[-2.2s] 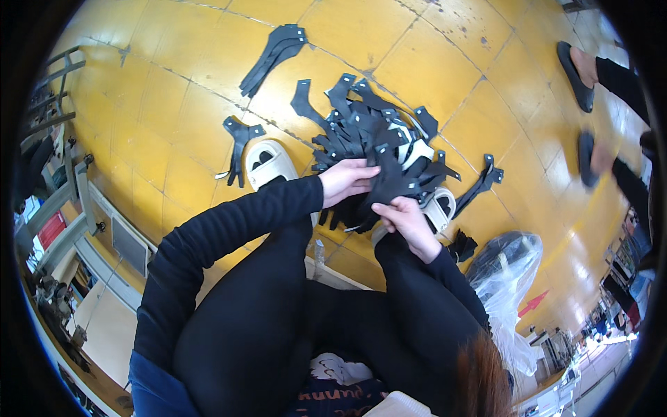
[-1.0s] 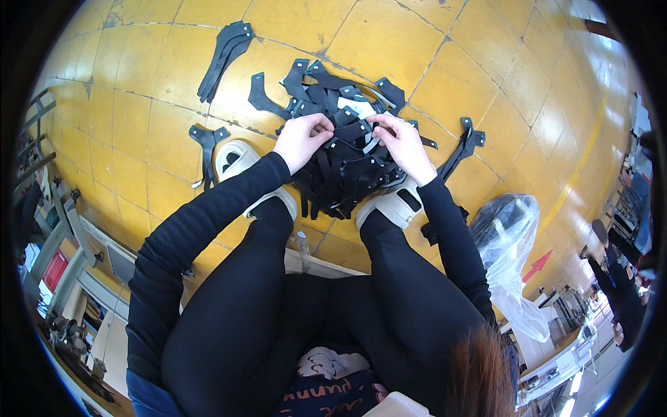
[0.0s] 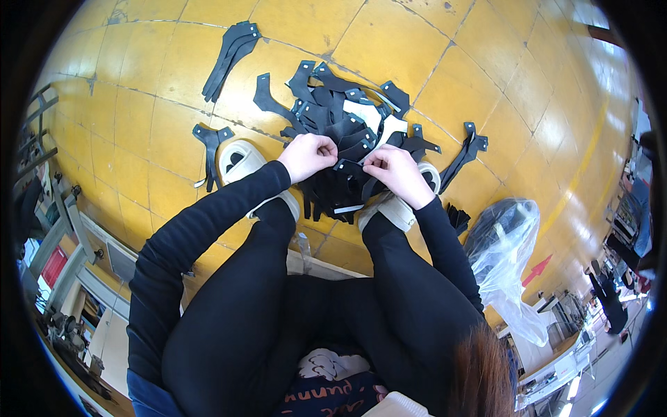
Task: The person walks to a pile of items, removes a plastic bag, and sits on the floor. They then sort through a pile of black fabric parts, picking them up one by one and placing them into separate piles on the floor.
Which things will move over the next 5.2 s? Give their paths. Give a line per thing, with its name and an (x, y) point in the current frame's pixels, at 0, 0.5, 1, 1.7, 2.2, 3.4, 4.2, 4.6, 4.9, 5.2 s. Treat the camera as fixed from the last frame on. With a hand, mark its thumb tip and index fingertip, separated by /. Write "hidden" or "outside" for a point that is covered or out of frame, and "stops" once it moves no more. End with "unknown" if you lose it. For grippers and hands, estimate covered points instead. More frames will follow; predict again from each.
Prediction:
black fabric piece with white backing: hidden hidden hidden hidden hidden (362, 81) (401, 129) hidden hidden hidden
left hand: (333, 159)/(332, 158) (308, 127)/(303, 116) (292, 122)/(293, 117) (304, 135)/(307, 124) (313, 137)/(316, 131) (316, 149)/(319, 147) (314, 152)/(316, 151) (318, 151)/(319, 150) (314, 150)/(316, 150) (314, 147)/(316, 147)
right hand: (369, 169)/(369, 165) (382, 144)/(381, 127) (380, 139)/(378, 122) (386, 154)/(387, 152) (369, 125)/(379, 125) (375, 134)/(386, 133) (379, 190)/(383, 180) (391, 109)/(389, 105) (379, 115)/(381, 111) (380, 119)/(380, 117)

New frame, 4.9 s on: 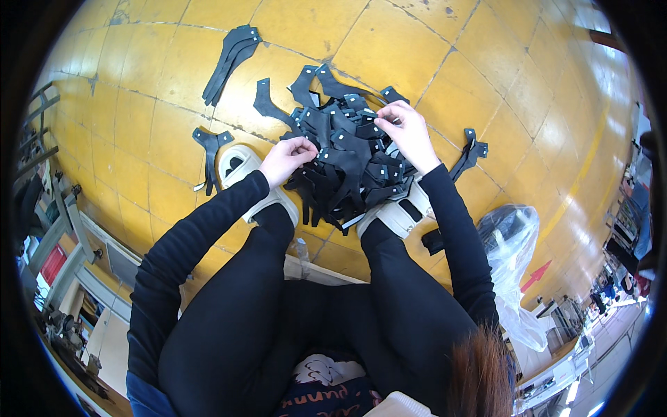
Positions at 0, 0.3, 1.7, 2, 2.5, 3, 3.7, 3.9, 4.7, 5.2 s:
black curved fabric piece: hidden hidden hidden hidden (388, 116) (404, 73) (320, 68) (329, 63) (323, 77) (363, 29)
left hand: (313, 155)/(315, 155) (313, 153)/(315, 153) (305, 163)/(308, 162) (307, 160)/(309, 160) (334, 135)/(346, 112) (362, 114)/(361, 81) (307, 93)/(311, 87) (318, 85)/(323, 81) (320, 103)/(312, 88) (361, 55)/(375, 54)
right hand: (379, 121)/(381, 118) (380, 126)/(380, 123) (404, 120)/(398, 114) (394, 126)/(393, 117) (385, 136)/(388, 126) (401, 78)/(398, 67) (376, 111)/(377, 106) (374, 111)/(376, 106) (388, 108)/(387, 101) (373, 10)/(363, 5)

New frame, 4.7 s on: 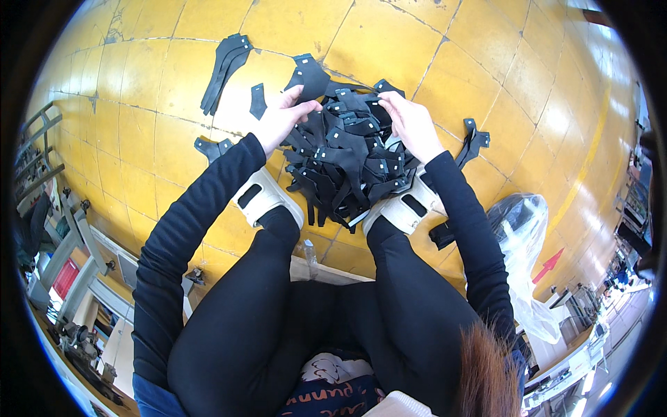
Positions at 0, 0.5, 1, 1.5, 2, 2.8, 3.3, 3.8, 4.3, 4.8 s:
black curved fabric piece: (312, 78) (346, 27) (254, 80) (271, 85) (221, 80) (164, 101) stops
black curved fabric piece: hidden hidden hidden (355, 113) (361, 113) (285, 76) (268, 73) (283, 66) (287, 28) (295, 59)
black curved fabric piece: hidden hidden hidden hidden hidden hidden (339, 102) (326, 104) (275, 44) (277, 70)
left hand: (316, 104)/(308, 89) (347, 52)/(362, 50) (258, 95)/(263, 94) (275, 107)/(280, 101) (227, 98)/(226, 88) (295, 86)/(314, 89) (269, 81)/(287, 80) (304, 111)/(300, 69) (279, 52)/(290, 57) (290, 79)/(303, 80)
right hand: (384, 103)/(383, 96) (352, 6)/(343, 3) (371, 95)/(365, 97) (372, 112)/(379, 113) (378, 115)/(378, 112) (316, 49)/(308, 55) (339, 100)/(342, 99) (324, 93)/(325, 88) (348, 59)/(344, 52) (372, 89)/(367, 87)

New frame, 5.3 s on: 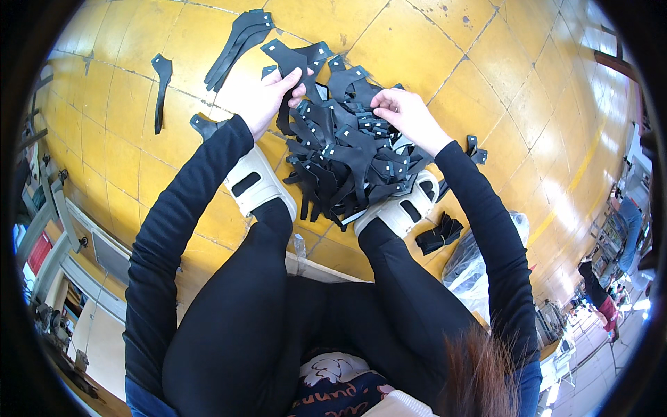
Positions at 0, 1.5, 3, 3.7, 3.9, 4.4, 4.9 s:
black curved fabric piece: (312, 55) (322, 42) (409, 143) (382, 109) (405, 92) (407, 87) (433, 53)
black curved fabric piece: (290, 62) (276, 41) hidden (337, 98) (261, 72) (242, 70) (246, 68)
black curved fabric piece: (367, 112) (297, 43) (400, 138) (373, 108) (394, 92) (396, 86) (426, 50)
left hand: (301, 69)/(313, 75) (305, 60)/(317, 72) (404, 178)/(406, 162) (350, 139)/(354, 121) (289, 99)/(296, 85) (259, 89)/(228, 52) (252, 85)/(219, 55)
right hand: (378, 113)/(376, 111) (384, 93)/(384, 88) (409, 116)/(407, 104) (385, 123)/(390, 115) (404, 112)/(412, 108) (412, 106)/(420, 104) (444, 66)/(439, 62)

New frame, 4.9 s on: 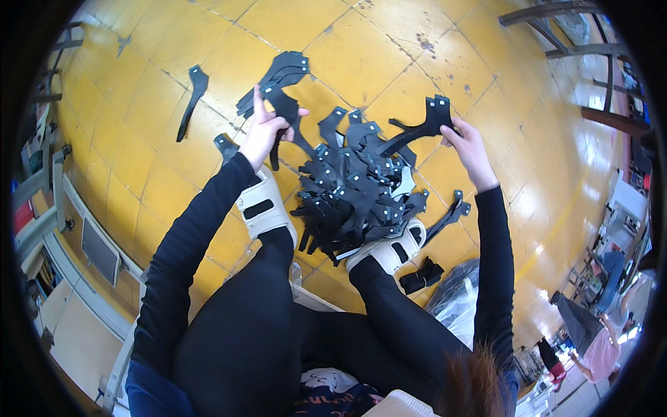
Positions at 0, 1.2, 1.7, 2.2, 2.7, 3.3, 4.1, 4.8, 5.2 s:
black curved fabric piece: (436, 118) (461, 114) stops
black curved fabric piece: (285, 106) (418, 68) stops
black curved fabric piece: (430, 115) (458, 106) stops
black curved fabric piece: hidden hidden hidden (361, 204) (361, 204) (361, 204) (379, 154) (332, 174) (326, 181)
black fabric piece with white backing: hidden hidden hidden hidden hidden hidden hidden (372, 186) (441, 143)
left hand: (285, 122)/(257, 86) (403, 75)/(396, 55) (284, 168)/(291, 162) (321, 185)/(334, 165) (312, 180)/(322, 168) (324, 205)/(334, 196) (381, 168)/(376, 168) (331, 200)/(334, 198) (320, 202)/(320, 200)
right hand: (443, 130)/(439, 126) (454, 173)/(460, 161) (410, 170)/(407, 163) (395, 184)/(398, 174) (397, 188)/(400, 180) (372, 200)/(377, 187) (393, 157)/(392, 147) (392, 190)/(395, 188) (467, 157)/(466, 154)

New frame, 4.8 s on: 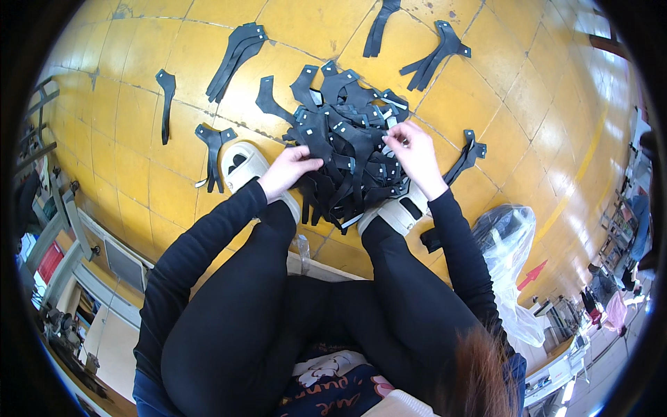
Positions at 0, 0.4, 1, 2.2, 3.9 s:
black curved fabric piece: (316, 136) (315, 144) (314, 155) (316, 128) hidden
black fabric piece with white backing: (367, 140) (434, 77) (449, 48) (406, 4) (406, 4)
left hand: (321, 163)/(326, 160) (314, 168)/(315, 165) (312, 176)/(313, 172) (320, 146)/(326, 144) unknown
right hand: (387, 140)/(392, 137) (466, 88)/(465, 85) (476, 55)/(474, 53) (416, 47)/(413, 34) (388, 106)/(384, 106)

